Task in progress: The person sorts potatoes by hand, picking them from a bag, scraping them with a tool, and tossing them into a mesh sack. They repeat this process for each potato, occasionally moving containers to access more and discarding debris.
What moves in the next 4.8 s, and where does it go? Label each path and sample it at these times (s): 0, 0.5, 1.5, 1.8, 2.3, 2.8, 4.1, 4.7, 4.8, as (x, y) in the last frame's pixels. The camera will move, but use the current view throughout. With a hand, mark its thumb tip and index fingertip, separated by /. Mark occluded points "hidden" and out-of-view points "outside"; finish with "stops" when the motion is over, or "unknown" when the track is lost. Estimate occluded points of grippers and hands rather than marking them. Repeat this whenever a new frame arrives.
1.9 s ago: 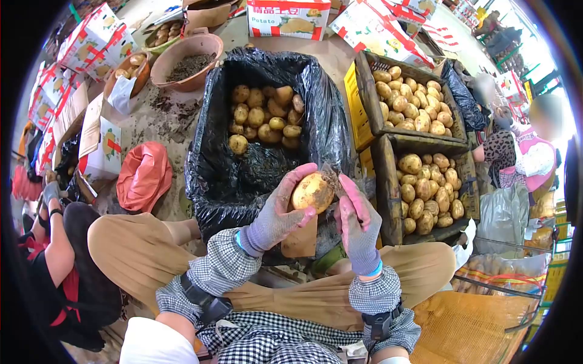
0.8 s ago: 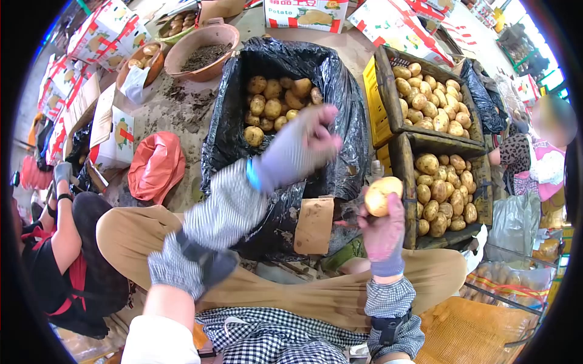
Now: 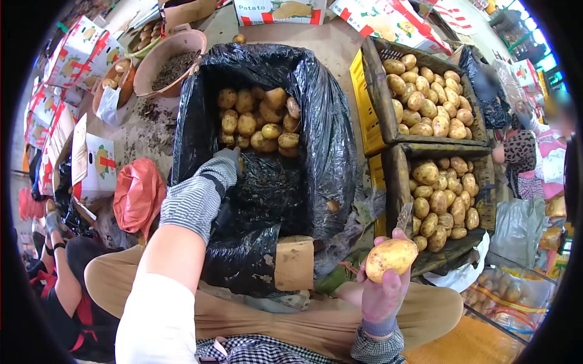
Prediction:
cardboard box lined with black plastic bag: (264, 164) (264, 164) (264, 164) (264, 164) (264, 164) (255, 159) (257, 139) (270, 149) (265, 165)
small scraper knife with red cord: (404, 221) (447, 293) hidden hidden hidden hidden hidden (390, 229) (352, 243)
oval potato with dirt patch: (391, 259) (413, 325) (397, 340) hidden hidden hidden hidden hidden hidden
potato with dark mud spot: (240, 164) (270, 206) (328, 325) hidden hidden hidden hidden hidden hidden
left hand: (239, 173)/(237, 151) (237, 228)/(266, 154) (274, 328)/(315, 234) (234, 203)/(277, 147) (322, 245)/(323, 213) (300, 258)/(290, 239) (200, 151)/(198, 130) (262, 253)/(261, 240) (237, 264)/(239, 253)
right hand: (394, 272)/(399, 232) (407, 347)/(436, 290) (435, 336)/(398, 329) unknown

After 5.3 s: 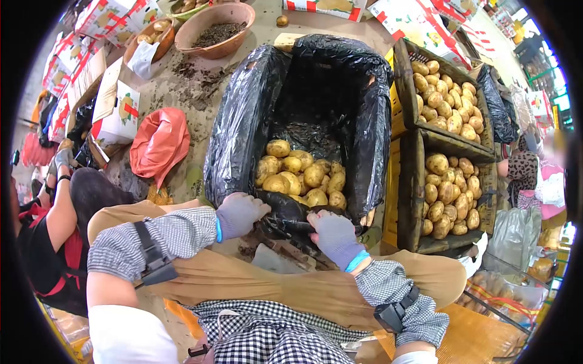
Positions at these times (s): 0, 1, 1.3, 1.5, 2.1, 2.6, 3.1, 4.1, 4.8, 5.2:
small scraper knife with red cord: (301, 226) (322, 205) (423, 157) (466, 169) hidden hidden hidden (484, 146) hidden hidden
long potato with dark blemish: hidden (271, 142) (296, 147) (303, 149) (426, 189) (453, 191) (419, 178) (492, 197) (538, 267) hidden
brownish oval potato: hidden (316, 164) (316, 164) (316, 164) (316, 164) (336, 158) (377, 146) (476, 174) (547, 263) hidden
left hand: (252, 223)/(267, 209) (231, 234)/(253, 204) (289, 150)/(302, 130) (297, 154)/(310, 139) (395, 150)/(398, 136) (322, 165)/(320, 156) (385, 171)/(379, 147) (335, 151)/(337, 130) (528, 204)/(510, 164) unknown
right hand: (312, 237)/(311, 218) (331, 239)/(331, 220) (430, 189)/(428, 171) (466, 196)/(466, 175) (452, 179)/(417, 165) (477, 187)/(442, 164) (446, 182)/(419, 159) (513, 206)/(484, 163) (549, 282)/(561, 234) unknown

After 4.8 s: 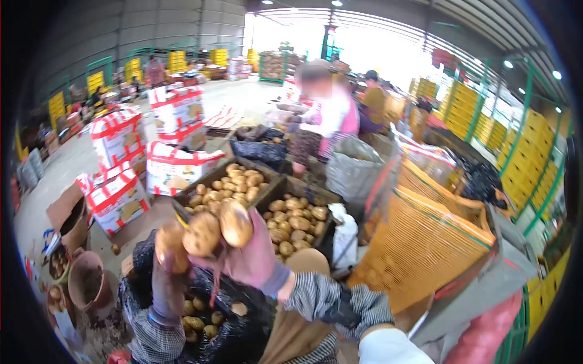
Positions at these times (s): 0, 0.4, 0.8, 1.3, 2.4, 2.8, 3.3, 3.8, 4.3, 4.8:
small scraper knife with red cord: (181, 217) hidden hidden hidden (195, 269) (175, 295) (185, 298) (185, 320) (187, 294) (184, 283)
long potato with dark blemish: (236, 223) (440, 85) (439, 133) hidden hidden hidden hidden hidden hidden hidden
brownish oval potato: (201, 234) (406, 87) hidden hidden hidden hidden hidden hidden hidden hidden
tan potato: (171, 246) (373, 75) hidden hidden hidden hidden hidden hidden hidden hidden
large oblong yellow potato: hidden hidden hidden hidden (179, 295) (172, 306) (174, 312) stops
left hand: (167, 249)/(178, 236) (394, 96)/(389, 87) (385, 97)/(377, 87) (205, 164)/(202, 176) (189, 307)/(177, 290) (183, 315)/(166, 298) (188, 322)/(173, 308) (197, 322)/(176, 309) (194, 323)/(168, 306) (193, 323)/(173, 307)
right hand: (257, 206)/(208, 211) (451, 75)/(424, 66) (451, 111)/(439, 114) (392, 52)/(361, 63) (204, 269)/(202, 270) (190, 297)/(186, 298) (196, 299)/(188, 289) (198, 320)/(188, 313) (193, 291)/(191, 293) (195, 287)/(187, 279)

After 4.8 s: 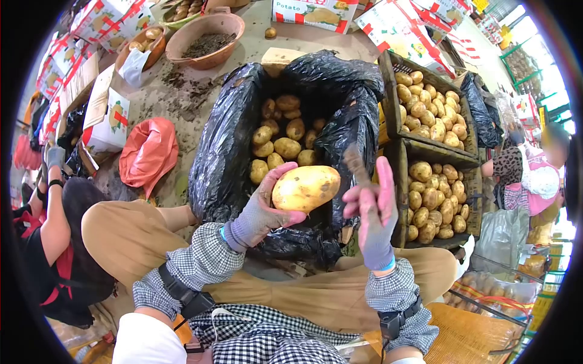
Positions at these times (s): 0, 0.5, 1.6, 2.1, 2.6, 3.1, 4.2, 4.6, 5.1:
small scraper knife with red cord: (357, 167) (308, 195) (322, 190) (336, 172) (381, 191) (416, 207) (339, 251) (341, 250) (402, 185)
large oblong yellow potato: (306, 188) (303, 187) (299, 194) (316, 203) (450, 209) (441, 212) stops
long speckled yellow potato: hidden hidden hidden (281, 167) (281, 167) (306, 166) (376, 206) (373, 209) (358, 213)
left hand: (306, 221)/(297, 166) (304, 217)/(292, 162) (300, 216)/(306, 182) (289, 186)/(320, 212) (279, 158)/(281, 150) (294, 178)/(311, 159) (344, 230)/(356, 194) (350, 232)/(359, 198) (322, 195)/(334, 184)
right hand: (367, 191)/(365, 166) (331, 217)/(327, 189) (344, 215)/(339, 188) (346, 198)/(338, 180) (455, 218)/(436, 197) (435, 201)/(418, 187) (394, 199)/(367, 187) (393, 206)/(366, 190) (339, 232)/(375, 191)

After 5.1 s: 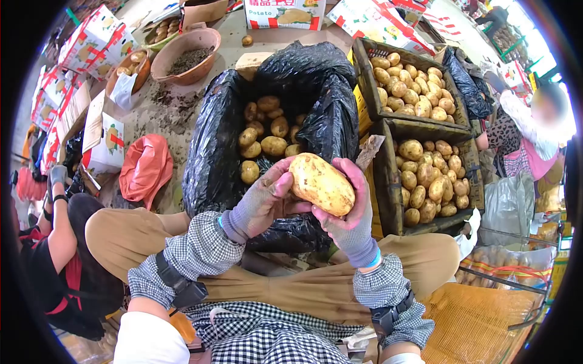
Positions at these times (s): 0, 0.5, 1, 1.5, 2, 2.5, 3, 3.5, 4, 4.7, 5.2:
small scraper knife with red cord: (369, 153) (378, 150) (405, 143) (434, 136) (465, 129) (424, 134) (351, 161) (367, 142) (357, 146) (335, 154) (278, 184)
long speckled yellow potato: (322, 184) (351, 168) (532, 311) hidden hidden hidden hidden hidden hidden hidden hidden
small spotted yellow potato: (295, 181) (295, 181) (295, 181) (295, 181) (295, 181) (305, 175) (324, 165) (361, 167) hidden hidden hidden
small round muddy potato: (274, 182) (274, 182) (274, 182) (274, 182) (274, 182) (274, 182) (274, 182) (274, 182) (288, 169) (292, 175) (264, 175)
left hand: (287, 173)/(304, 164) (291, 152)/(299, 143) (264, 180)/(259, 176) (276, 169)/(272, 167) (266, 176)/(265, 166) (302, 189)/(297, 172) (326, 185)/(327, 151) (288, 168)/(287, 154) (282, 183)/(285, 162) (281, 151)/(312, 148) (247, 163)/(270, 160)
right hand: (312, 209)/(343, 164) (350, 191)/(364, 162) unknown

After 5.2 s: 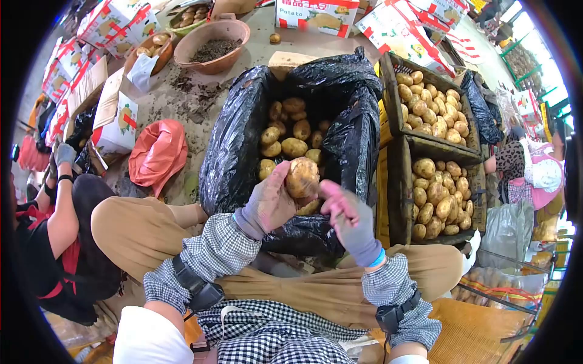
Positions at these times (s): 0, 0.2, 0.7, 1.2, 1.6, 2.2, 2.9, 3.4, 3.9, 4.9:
small scraper knife with red cord: (312, 188) (306, 184) (316, 167) (290, 196) (293, 194) (318, 177) (349, 157) (417, 197) (400, 176) (410, 160)
small round muddy potato: (302, 178) (303, 178) (297, 181) (292, 179) (289, 180) (314, 182) (345, 183) hidden hidden hidden
plump oval yellow potato: (308, 207) (308, 207) (308, 207) (308, 207) (308, 207) (308, 207) (308, 207) (307, 204) (315, 187) (411, 183)
left hand: (284, 164)/(306, 164) (285, 166)/(305, 166) (280, 162)/(303, 170) (276, 165)/(296, 169) (277, 175)/(302, 173) (318, 204)/(305, 151) (297, 173)/(302, 168) (309, 208)/(303, 192) (326, 192)/(315, 179) (281, 182)/(280, 173)
right hand: (332, 202)/(325, 203) (327, 201)/(320, 197) (333, 181)/(326, 167) (326, 203)/(310, 199) (318, 198)/(311, 188) (334, 184)/(321, 173) (360, 194)/(352, 171) (436, 192)/(423, 177) (403, 188)/(393, 180) (440, 187)/(419, 176)

